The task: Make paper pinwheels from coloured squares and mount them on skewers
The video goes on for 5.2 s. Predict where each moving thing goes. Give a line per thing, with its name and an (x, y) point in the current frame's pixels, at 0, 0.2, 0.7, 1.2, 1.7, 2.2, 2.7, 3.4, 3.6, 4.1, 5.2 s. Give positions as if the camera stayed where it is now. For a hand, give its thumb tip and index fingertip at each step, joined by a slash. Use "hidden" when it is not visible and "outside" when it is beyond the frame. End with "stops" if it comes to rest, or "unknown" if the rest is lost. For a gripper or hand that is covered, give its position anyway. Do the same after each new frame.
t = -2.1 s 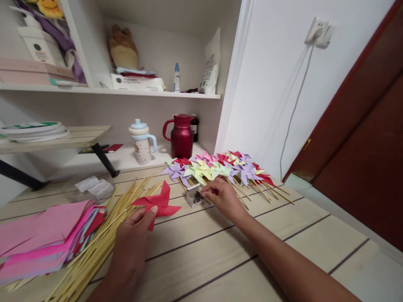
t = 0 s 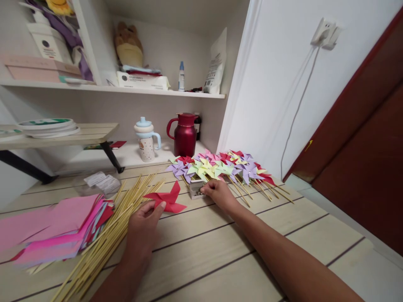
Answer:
red paper pinwheel: (166, 200) (167, 201) (168, 200) (173, 204) (173, 205) (180, 208) (185, 212) (183, 214) (187, 209) (188, 207) (186, 212)
left hand: (166, 202)/(163, 206) (167, 202)/(164, 206) (168, 203)/(165, 208) (172, 207)/(171, 209) (173, 207)/(173, 212) (180, 212)/(176, 221) (183, 216)/(180, 222) (181, 215)/(181, 218) (186, 216)/(183, 209) (185, 213)/(183, 209) (183, 215)/(184, 218)
right hand: (202, 190)/(205, 196) (202, 188)/(205, 194) (188, 227)/(189, 229) (192, 206)/(192, 211) (191, 203)/(187, 196) (183, 216)/(182, 201) (186, 213)/(189, 214) (185, 213)/(186, 216) (185, 209)/(187, 208) (188, 208)/(190, 206) (184, 214)/(187, 213)

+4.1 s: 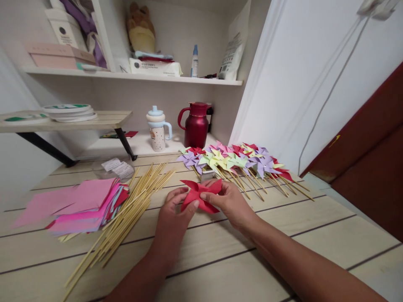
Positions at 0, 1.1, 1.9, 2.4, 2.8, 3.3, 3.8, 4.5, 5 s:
red paper pinwheel: (201, 194) (198, 199) (183, 191) (184, 192) (184, 191) (183, 191) (184, 191) (180, 190) (167, 183)
small metal pin: (212, 221) (212, 221) (212, 221) (214, 221) (214, 218) (215, 221) (212, 221) (200, 195) (183, 185)
left hand: (198, 200)/(196, 196) (196, 202)/(197, 204) (182, 195)/(183, 197) (182, 196)/(183, 197) (182, 196)/(183, 196) (183, 196)/(183, 194) (183, 195)/(183, 196) (179, 194)/(180, 196) (166, 188)/(167, 190)
right hand: (201, 195)/(203, 193) (197, 200)/(200, 200) (217, 205)/(216, 206) (215, 219)/(208, 225) (217, 221)/(210, 224) (218, 223)/(215, 224) (214, 222)/(214, 224) (199, 195)/(202, 194) (184, 187)/(187, 189)

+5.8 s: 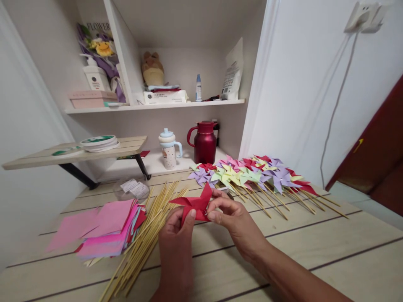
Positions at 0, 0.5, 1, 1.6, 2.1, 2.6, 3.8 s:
small metal pin: (207, 212) (202, 220) (202, 221) (207, 205) (202, 219) (204, 219) hidden
left hand: (195, 210)/(194, 209) (197, 214)/(196, 216) (199, 214)/(198, 216) (191, 210)/(190, 215) (201, 214)/(199, 214) (200, 215)/(199, 216) (201, 216)/(199, 219)
right hand: (207, 213)/(211, 215) (203, 221)/(206, 223) (203, 220)/(206, 222) (210, 210)/(213, 212) (203, 220)/(207, 222) (204, 220)/(208, 220) (205, 215)/(208, 214)

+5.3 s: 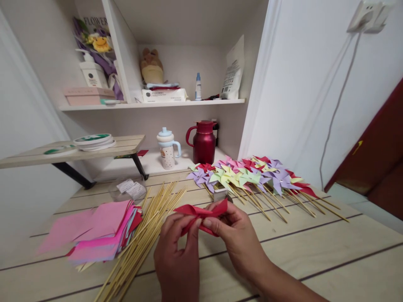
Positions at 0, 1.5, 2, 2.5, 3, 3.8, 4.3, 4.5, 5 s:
red paper pinwheel: (201, 216) (206, 214) (204, 214) (205, 213) (209, 212) (212, 215) (207, 219) (220, 239) (221, 243)
left hand: (197, 220)/(197, 221) (201, 217)/(200, 219) (200, 217)/(200, 220) (201, 217)/(202, 218) (201, 215)/(201, 219) (206, 219)/(204, 219) (200, 220)/(201, 221) (195, 234)/(204, 229) (196, 241)/(210, 235)
right hand: (203, 221)/(208, 216) (207, 216)/(210, 207) (206, 216)/(210, 216) (207, 215)/(212, 214) (207, 215)/(214, 211) (211, 214)/(215, 212) (212, 219)/(214, 217) (221, 225)/(222, 234) (221, 228)/(220, 236)

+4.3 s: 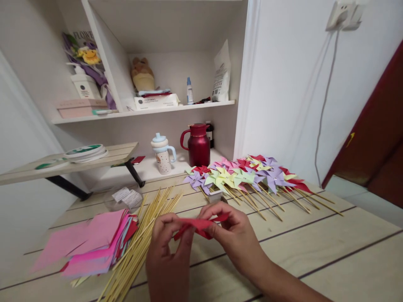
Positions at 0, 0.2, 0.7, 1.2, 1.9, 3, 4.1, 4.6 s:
red paper pinwheel: (198, 225) (208, 245) (208, 249) (209, 250) (219, 203) (213, 204) stops
left hand: (191, 227)/(192, 227) (185, 241)/(193, 235) (184, 249)/(197, 242) (184, 248)/(197, 240) (138, 218)/(139, 205) (132, 264)/(135, 266) (146, 267)/(146, 273) (140, 267)/(142, 272)
right hand: (202, 224)/(204, 222) (209, 230)/(208, 240) (208, 234)/(205, 242) (209, 233)/(204, 243) (216, 202)/(217, 203) (211, 208)/(214, 204) (211, 209)/(211, 204) (212, 211)/(212, 204)

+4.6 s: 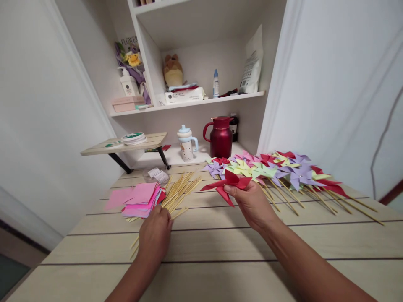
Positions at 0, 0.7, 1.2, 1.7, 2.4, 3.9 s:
red paper pinwheel: (227, 184) (238, 173) (245, 168) (248, 166) (252, 164) (247, 166)
bamboo skewer: (170, 220) hidden hidden hidden hidden (188, 212)
left hand: (169, 219)/(169, 223) (193, 191)/(194, 188) (197, 193)/(197, 194) (203, 193)/(200, 188) (198, 210)/(198, 200) (201, 195)/(203, 198)
right hand: (224, 187)/(225, 183) (236, 175)/(236, 172) (243, 171)/(242, 166) (247, 169)/(245, 165) (251, 167)/(251, 162) (247, 169)/(246, 165)

